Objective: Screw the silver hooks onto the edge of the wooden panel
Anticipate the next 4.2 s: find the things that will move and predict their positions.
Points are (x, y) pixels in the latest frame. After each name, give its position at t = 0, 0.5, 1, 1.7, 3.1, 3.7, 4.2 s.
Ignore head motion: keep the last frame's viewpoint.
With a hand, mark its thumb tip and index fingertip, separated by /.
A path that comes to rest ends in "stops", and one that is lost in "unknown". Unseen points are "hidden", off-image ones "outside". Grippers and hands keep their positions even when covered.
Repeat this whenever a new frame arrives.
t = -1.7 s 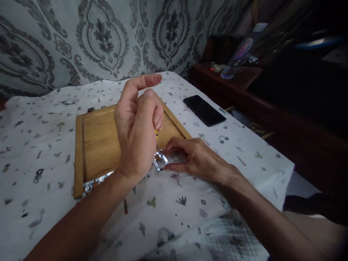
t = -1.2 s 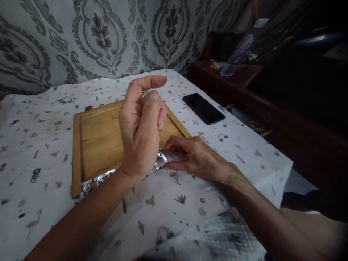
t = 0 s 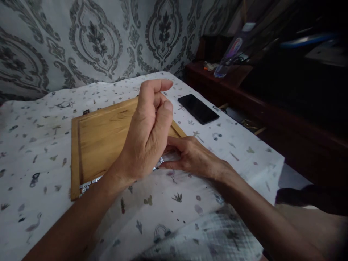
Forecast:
left hand: (177, 97)/(178, 92) (174, 108)/(163, 122) (164, 122)/(170, 101) (161, 122)/(180, 103) unknown

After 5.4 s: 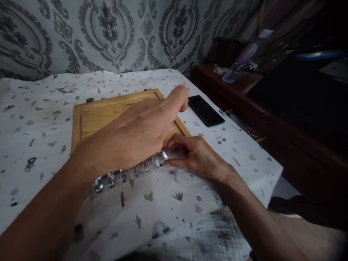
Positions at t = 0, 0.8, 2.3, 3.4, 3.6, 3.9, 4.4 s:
yellow and black screwdriver: hidden hidden hidden hidden hidden (187, 119) (170, 129)
left hand: (165, 125)/(176, 120) (166, 124)/(178, 121) (171, 118)/(175, 118) (165, 118)/(174, 123) (169, 120)/(175, 126) (183, 125)/(179, 129) (164, 122)/(178, 118)

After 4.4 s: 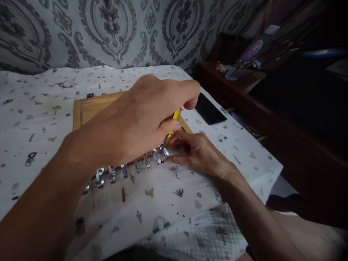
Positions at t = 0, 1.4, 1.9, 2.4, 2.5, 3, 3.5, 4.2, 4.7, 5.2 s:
yellow and black screwdriver: (173, 125) (174, 120) hidden hidden hidden (180, 112) (176, 112) (183, 121) hidden hidden
left hand: (168, 117)/(182, 113) (163, 116)/(180, 118) (180, 112)/(182, 118) (172, 119)/(186, 117) (169, 119)/(185, 125) (215, 87)/(207, 112) (195, 110)/(217, 103) (206, 125)/(233, 119) (186, 98)/(211, 91) (185, 98)/(201, 94)

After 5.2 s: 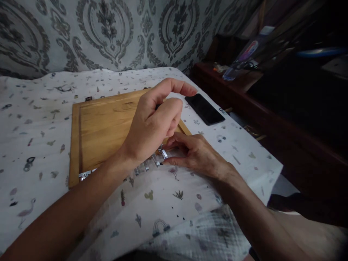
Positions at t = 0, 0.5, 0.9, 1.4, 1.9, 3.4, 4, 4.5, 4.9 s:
yellow and black screwdriver: hidden hidden hidden hidden (189, 126) (198, 130) (194, 134) (203, 131) (205, 133)
left hand: (181, 101)/(196, 97) (183, 106)/(199, 99) (196, 111)/(217, 107) (249, 78)/(225, 114) (204, 74)/(208, 96) (232, 59)/(217, 93) (228, 80)/(217, 96) (257, 48)/(211, 89) (252, 88)/(242, 100)

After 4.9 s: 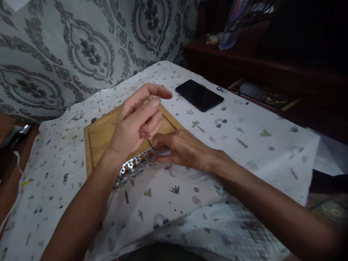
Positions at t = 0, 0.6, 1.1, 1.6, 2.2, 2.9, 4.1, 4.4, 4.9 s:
yellow and black screwdriver: (147, 138) (142, 134) (145, 140) (139, 140) (139, 138) (139, 132) (144, 138) (147, 138) (144, 133)
left hand: (168, 92)/(172, 100) (124, 75)/(147, 103) (160, 96)/(160, 105) (134, 85)/(139, 99) (138, 87)/(140, 105) (148, 104)/(156, 99) (148, 101)/(150, 104) (154, 83)/(157, 104) (149, 89)/(155, 102)

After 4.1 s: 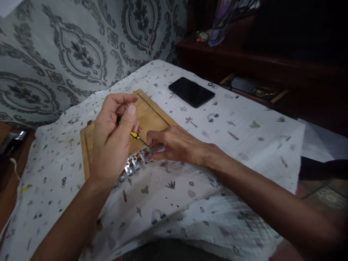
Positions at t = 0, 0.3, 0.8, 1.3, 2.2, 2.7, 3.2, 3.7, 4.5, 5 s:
yellow and black screwdriver: (134, 135) (137, 134) (134, 131) (141, 138) (138, 135) (139, 138) (131, 133) (133, 132) (134, 135) (137, 137)
left hand: (135, 99)/(138, 102) (139, 81)/(144, 102) (135, 88)/(143, 100) (154, 104)/(157, 110) (141, 96)/(147, 107) (146, 95)/(153, 114) (114, 83)/(133, 106) (129, 83)/(141, 106) (121, 87)/(135, 108) (131, 95)/(142, 110)

